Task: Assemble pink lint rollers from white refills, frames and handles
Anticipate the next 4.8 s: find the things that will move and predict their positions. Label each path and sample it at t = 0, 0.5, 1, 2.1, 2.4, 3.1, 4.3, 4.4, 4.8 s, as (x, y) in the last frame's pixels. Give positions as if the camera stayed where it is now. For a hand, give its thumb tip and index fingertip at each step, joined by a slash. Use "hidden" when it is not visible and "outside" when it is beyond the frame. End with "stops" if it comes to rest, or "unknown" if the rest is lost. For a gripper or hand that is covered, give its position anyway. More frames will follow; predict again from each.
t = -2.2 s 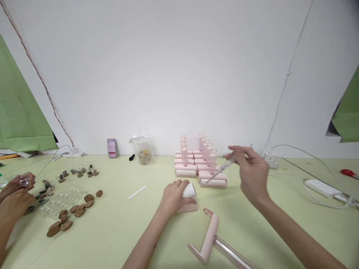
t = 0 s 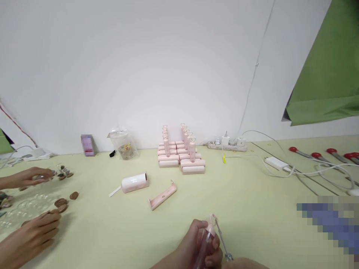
slim metal pry tool: (223, 221) (209, 228) (250, 212) hidden hidden (224, 180) (245, 193) (234, 207) (233, 218)
pink roller frame: (163, 197) (163, 197) (163, 197) (234, 187) (241, 170) (247, 170) stops
clear roller handle: (206, 245) hidden hidden (242, 192) (253, 189) (279, 183) stops
white refill roll: (194, 170) (194, 170) (194, 170) (194, 170) (194, 170) (201, 191) (185, 228) stops
translucent pink roller cover: (194, 173) (194, 173) (194, 173) (194, 173) (194, 173) (202, 194) (181, 196) stops
pink roller frame: (193, 163) (193, 163) (193, 163) (193, 163) (193, 163) (200, 183) (195, 231) stops
clear roller handle: (192, 152) (192, 152) (192, 152) (192, 152) (192, 152) (199, 169) (222, 238) (222, 242) (220, 240)
left hand: (207, 222)/(214, 247) (123, 219)/(132, 246) (196, 241)/(192, 241) (231, 174)/(228, 172) (233, 167)/(232, 162) (197, 191)/(194, 177) (196, 209)/(191, 203) (201, 214)/(193, 206) (200, 216)/(194, 205)

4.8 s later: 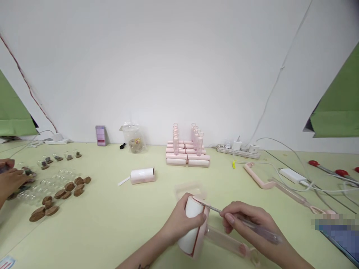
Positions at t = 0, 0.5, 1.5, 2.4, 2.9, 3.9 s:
slim metal pry tool: (242, 223) (235, 242) (219, 210) (182, 215) (222, 177) (226, 200)
white refill roll: (191, 226) (193, 229) (181, 190) (151, 172) (192, 180) (185, 177)
pink roller frame: (203, 230) (205, 237) stops
left hand: (206, 215)/(200, 204) (205, 223)/(202, 209) (187, 193)/(183, 187) (155, 170)/(148, 165) (198, 185)/(196, 172) (187, 180)/(187, 169)
right hand: (227, 216)/(224, 223) (218, 228)/(213, 243) (208, 204)/(209, 217) (177, 222)/(173, 218) (210, 175)/(211, 176) (217, 200)/(217, 202)

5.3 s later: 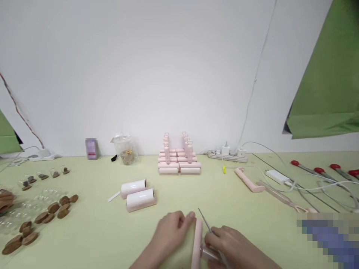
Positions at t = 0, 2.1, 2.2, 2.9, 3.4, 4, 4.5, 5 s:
slim metal pry tool: (211, 232) (299, 216) (295, 221) (237, 213) (246, 216) hidden hidden hidden
pink roller frame: (197, 244) (244, 207) (245, 199) (234, 181) stops
clear roller handle: (211, 255) (275, 227) (273, 224) (196, 218) (227, 232) (260, 215) (253, 202) (246, 192)
white refill roll: (190, 170) (190, 170) (190, 170) (190, 170) (190, 170) (190, 170) (190, 170) (195, 208)
translucent pink roller cover: (190, 173) (190, 173) (190, 173) (190, 173) (190, 173) (190, 173) (190, 173) (197, 212)
pink roller frame: (190, 164) (190, 164) (190, 164) (190, 164) (190, 164) (190, 164) (187, 166) (193, 200)
clear roller handle: (190, 153) (190, 153) (190, 153) (190, 153) (190, 153) (190, 153) (187, 154) (192, 181)
left hand: (187, 211)/(184, 224) (260, 199)/(253, 197) (259, 189)/(251, 186) (202, 199)/(203, 206) (231, 248)/(222, 243) (256, 218)/(259, 212) (253, 210)/(244, 190) (189, 208)/(175, 186)
right hand: (219, 259)/(212, 254) (285, 226)/(262, 210) (294, 224)/(262, 210) (230, 206)/(224, 211) (227, 201)/(235, 226) (258, 176)/(263, 185) (194, 159)/(196, 157) (190, 188)/(197, 194)

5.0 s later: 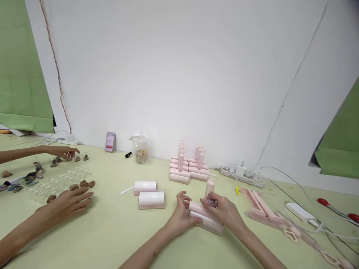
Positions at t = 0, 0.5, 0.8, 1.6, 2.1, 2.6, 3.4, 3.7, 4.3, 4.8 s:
slim metal pry tool: hidden (253, 238) (255, 232) (226, 248) (234, 255) (234, 243) (227, 190) (228, 190) (230, 191) (230, 193)
white refill roll: (205, 221) (200, 212) (189, 231) (197, 240) (192, 219) (194, 218) (198, 188) stops
translucent pink roller cover: (205, 226) (191, 204) (205, 199) stops
pink roller frame: (205, 211) (212, 214) (199, 235) (209, 255) (210, 242) stops
clear roller handle: (210, 191) (249, 223) (226, 242) hidden hidden hidden (234, 248) stops
left hand: (199, 219)/(186, 194) (186, 194)/(194, 199) (201, 217)/(199, 220) (213, 232)/(207, 222) (199, 220)/(194, 215) (201, 219)/(198, 212) (207, 191)/(198, 191) (207, 192)/(198, 191) (205, 194)/(196, 190) (205, 195)/(196, 192)
right hand: (202, 199)/(209, 207) (224, 224)/(216, 212) (239, 217)/(234, 201) (221, 248)/(211, 245) (220, 244)/(211, 242) (222, 231)/(215, 237) (217, 181)/(215, 190) (220, 181)/(216, 190) (222, 183)/(218, 193) (221, 184)/(217, 194)

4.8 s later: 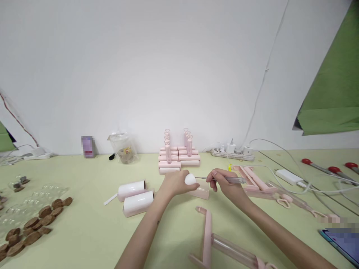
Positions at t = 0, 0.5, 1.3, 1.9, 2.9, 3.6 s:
slim metal pry tool: (222, 179) (221, 177) (214, 175) (217, 169) (243, 164) (259, 230)
white refill roll: (190, 180) (189, 178) (195, 180) (188, 176) (200, 187) (142, 205)
translucent pink roller cover: (199, 192) (199, 192) (199, 192) (199, 192) (200, 196) (141, 217)
clear roller handle: (234, 251) (234, 251) (234, 251) (234, 251) (234, 251) (227, 250)
left hand: (197, 185)/(188, 184) (196, 183)/(189, 177) (199, 186)/(196, 177) (192, 183)/(188, 172) (209, 202)/(202, 183) (146, 211)/(153, 193)
right hand: (212, 171)/(209, 183) (211, 169)/(206, 176) (203, 181)/(207, 176) (211, 162)/(211, 167) (250, 144)/(241, 142) outside/(225, 248)

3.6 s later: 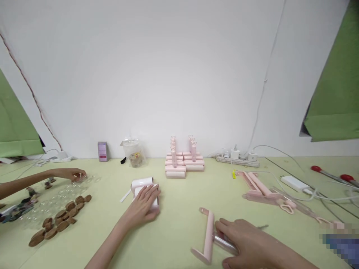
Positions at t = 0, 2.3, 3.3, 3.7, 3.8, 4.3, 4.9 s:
slim metal pry tool: (257, 229) (255, 217) (264, 219) (253, 180) (247, 182) (228, 186) (242, 177)
white refill roll: (150, 203) (143, 199) stops
translucent pink roller cover: (150, 212) (144, 207) stops
pink roller frame: (209, 236) (209, 211) (250, 215) (260, 199) (253, 199) stops
clear roller handle: (225, 244) hidden hidden hidden (259, 187) stops
pink lint roller: (194, 162) (194, 162) (194, 162) (194, 162) (194, 162) (192, 188) (210, 179)
translucent pink roller cover: (195, 170) (195, 170) (195, 170) (195, 170) (195, 170) (192, 198) (204, 201)
right hand: (231, 265)/(225, 244) (248, 202)/(246, 223) (272, 227)/(263, 224) (237, 175)/(232, 174) (205, 169)/(202, 167) (198, 193)/(196, 184) (217, 174)/(220, 176)

